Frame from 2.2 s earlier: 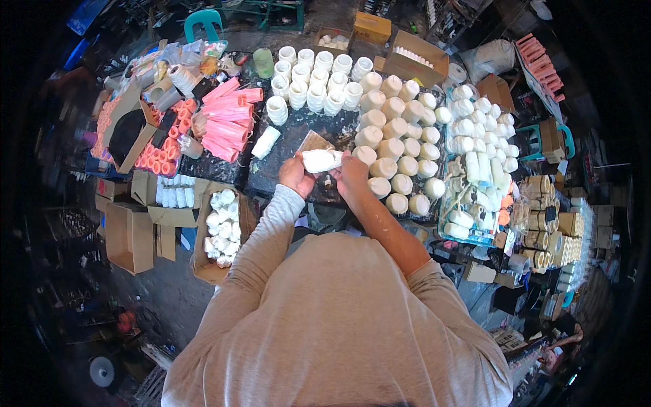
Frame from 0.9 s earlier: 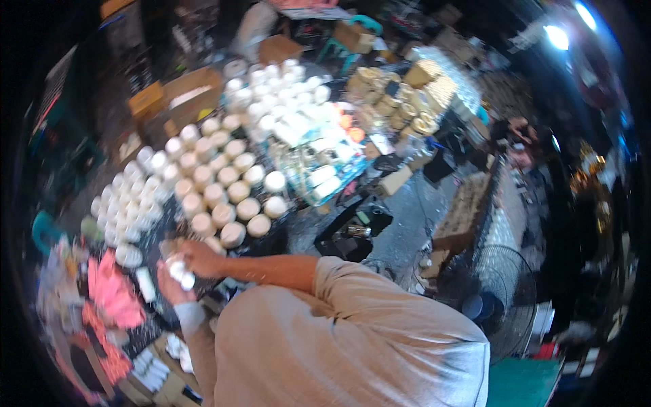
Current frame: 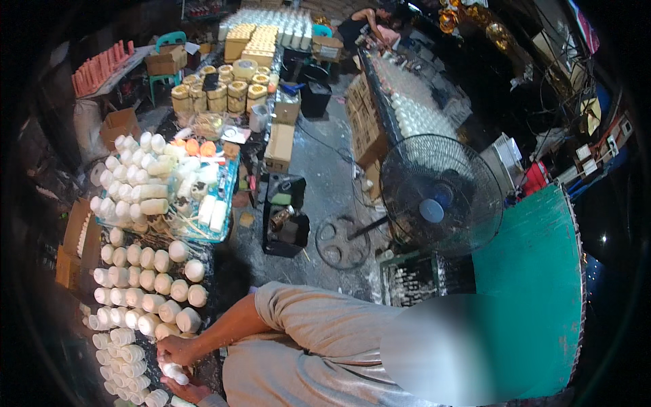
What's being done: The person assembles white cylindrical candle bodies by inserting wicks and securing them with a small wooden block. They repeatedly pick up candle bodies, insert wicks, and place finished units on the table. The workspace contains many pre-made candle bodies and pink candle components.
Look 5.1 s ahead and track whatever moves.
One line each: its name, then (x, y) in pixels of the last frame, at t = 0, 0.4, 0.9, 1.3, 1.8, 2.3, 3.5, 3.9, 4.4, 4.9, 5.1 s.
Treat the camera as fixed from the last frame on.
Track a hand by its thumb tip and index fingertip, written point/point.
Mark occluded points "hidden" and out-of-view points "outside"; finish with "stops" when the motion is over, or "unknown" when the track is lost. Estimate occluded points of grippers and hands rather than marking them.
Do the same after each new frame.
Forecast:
white flexible candle mold: (171, 369) (166, 365) (163, 392) (165, 398) (172, 391) (163, 389) (166, 388) (171, 395) (166, 401) (172, 403) (172, 402)
white figurine candle: (181, 379) (182, 374) (181, 387) outside (196, 394) (186, 391) (185, 393) (184, 390) (183, 398) (170, 397) (164, 397)
left hand: (166, 377)/(164, 366) (177, 379)/(166, 368) (170, 403)/(169, 400) outside (157, 401)/(160, 396) (167, 399)/(157, 394) (165, 404)/(166, 393) (175, 402)/(164, 396) outside/(164, 406) stops
right hand: (162, 360)/(164, 357) (172, 360)/(156, 353) (163, 385)/(152, 378) (177, 402)/(150, 388) (178, 382)/(160, 382) (167, 387)/(152, 377) (152, 379)/(156, 380) (162, 391)/(161, 388) (155, 389)/(159, 392) (162, 392)/(166, 399) (169, 396)/(169, 400)

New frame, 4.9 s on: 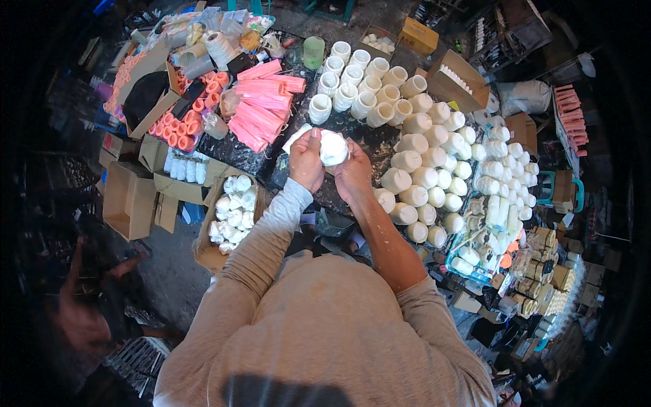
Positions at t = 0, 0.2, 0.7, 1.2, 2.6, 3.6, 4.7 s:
white flexible candle mold: (332, 148) (332, 148) (333, 135) (338, 138) (336, 147) (338, 177) (355, 188)
white figurine candle: (354, 163) (356, 155) (360, 136) (370, 146) (370, 159) (343, 145) (379, 161)
left hand: (315, 128)/(331, 132) (318, 126)/(331, 131) (325, 117)/(328, 120) (342, 142)/(344, 126) (334, 156)/(345, 134) (333, 170)/(339, 151) (366, 203)/(362, 175)
right hand: (347, 142)/(335, 139) (337, 146)/(331, 140) (341, 150)/(351, 128) (353, 151)/(358, 139) (354, 163)/(359, 145) (354, 182)/(355, 163) (369, 188)/(365, 175)

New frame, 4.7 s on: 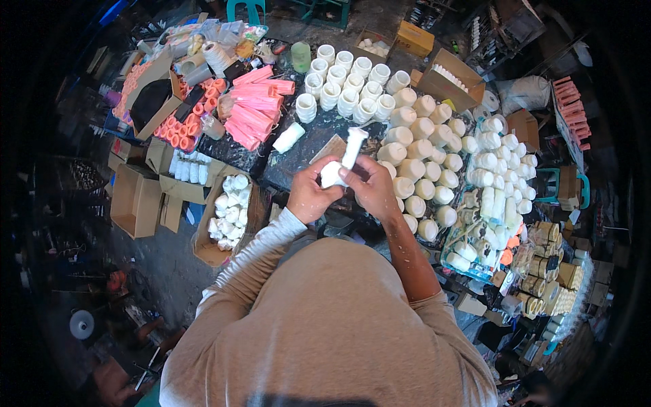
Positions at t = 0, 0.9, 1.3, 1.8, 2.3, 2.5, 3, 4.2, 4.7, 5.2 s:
white flexible candle mold: (332, 175) (348, 188) (346, 217) (356, 221) (353, 217) (348, 210) (348, 203) (342, 162) (340, 167) (333, 169)
white figurine candle: (353, 148) (379, 171) (380, 195) (382, 187) (379, 191) (381, 191) (377, 223) (359, 207) (354, 207) (352, 212)
left hand: (342, 189)/(338, 162) (359, 204)/(356, 173) (347, 226)/(353, 198) (360, 240)/(362, 211) (357, 227)/(355, 208) (354, 221)/(355, 198) (345, 219)/(365, 186) (343, 164)/(335, 151) (339, 173)/(332, 159) (331, 175)/(340, 162)
right hand: (343, 174)/(341, 162) (363, 187)/(360, 174) (368, 212)/(363, 192) (377, 190)/(374, 192) (376, 189)/(371, 188) (383, 189)/(373, 187) (370, 205)/(354, 201) (356, 193)/(343, 187) (347, 201)/(337, 191) (343, 205)/(335, 196)

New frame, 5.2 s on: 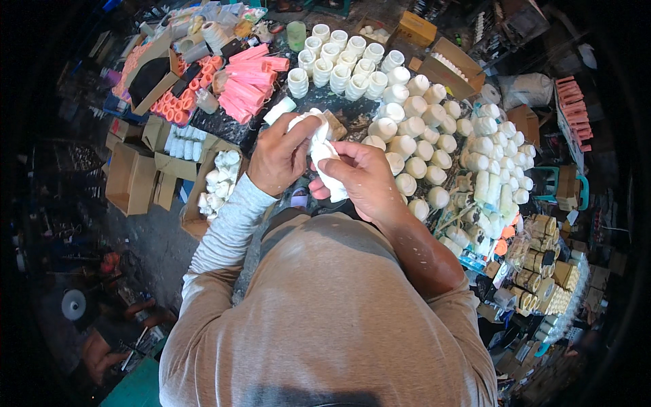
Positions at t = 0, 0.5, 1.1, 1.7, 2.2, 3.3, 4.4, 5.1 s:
white flexible candle mold: (310, 125) (318, 125) (314, 111) (307, 105) (286, 100) (314, 159) (372, 178) (407, 196)
white figurine candle: (330, 171) (320, 168) (324, 151) (318, 143) (303, 129) (425, 182) (514, 260) (526, 216)
left hand: (309, 132)/(317, 118) (313, 134)/(318, 124) (309, 130)/(321, 116) (303, 118)/(308, 106) (290, 110)/(284, 97) (310, 149)/(316, 146) (372, 168)/(370, 161) (403, 195)/(403, 180)
right hand: (320, 162)/(314, 155) (324, 161)/(315, 152) (329, 155)/(318, 137) (327, 160)/(317, 139) (326, 158)/(319, 132) (418, 186)/(420, 180) (502, 256)/(501, 256) (518, 215)/(516, 216)

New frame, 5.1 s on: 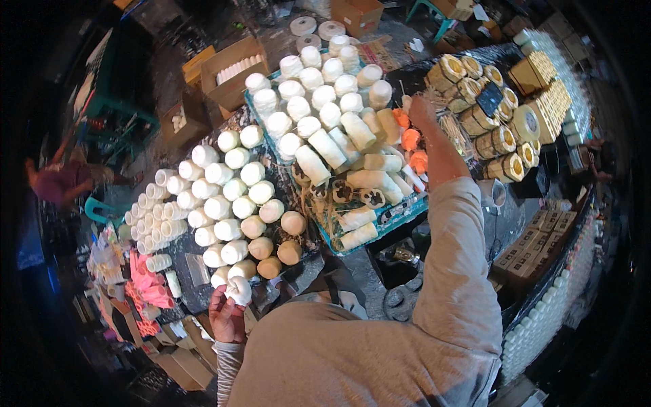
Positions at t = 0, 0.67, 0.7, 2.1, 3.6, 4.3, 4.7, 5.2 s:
white flexible candle mold: (238, 291) (233, 305) (231, 307) (187, 333) (187, 332) (303, 236) (407, 202) (405, 207)
white figurine candle: (407, 104) (401, 117) stops
left hand: (230, 301)/(225, 286) (239, 305)/(232, 286) (238, 306)/(231, 287) (185, 312)/(196, 310) (166, 320)/(173, 323) (212, 315)/(210, 318) (234, 314)/(226, 313) (250, 327)/(241, 326)
right hand: (411, 101)/(412, 103) (254, 302)/(241, 285) (252, 305)/(239, 290) (210, 311)/(199, 309) (215, 326)/(214, 320) (303, 241)/(313, 220) (398, 202)/(416, 200) (387, 185)/(404, 179)

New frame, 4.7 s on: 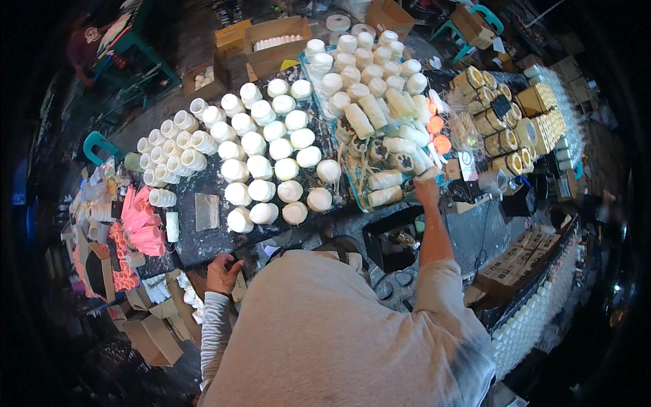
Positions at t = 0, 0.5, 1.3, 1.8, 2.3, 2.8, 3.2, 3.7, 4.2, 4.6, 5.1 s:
cream cylindrical candle mold: (358, 120) (358, 120) (331, 142) (233, 251) (226, 249) (234, 234) (231, 238) (230, 238) (228, 229) (293, 295) (188, 253)
left hand: (241, 263)/(231, 262) (254, 282)/(243, 281) (257, 246)/(246, 237) (240, 240)/(230, 232) (240, 250)/(230, 241) (250, 240)/(239, 229) (248, 243)/(236, 232) (246, 243)/(236, 231) (246, 240)/(240, 226) (303, 316)/(313, 286) (204, 256)/(191, 244)
right hand: (415, 179)/(430, 181) (413, 158)/(426, 155) (338, 159)/(340, 151) (342, 128)/(345, 126) (378, 117)/(377, 116) (431, 50)/(429, 48) (535, 21)/(533, 21) unknown

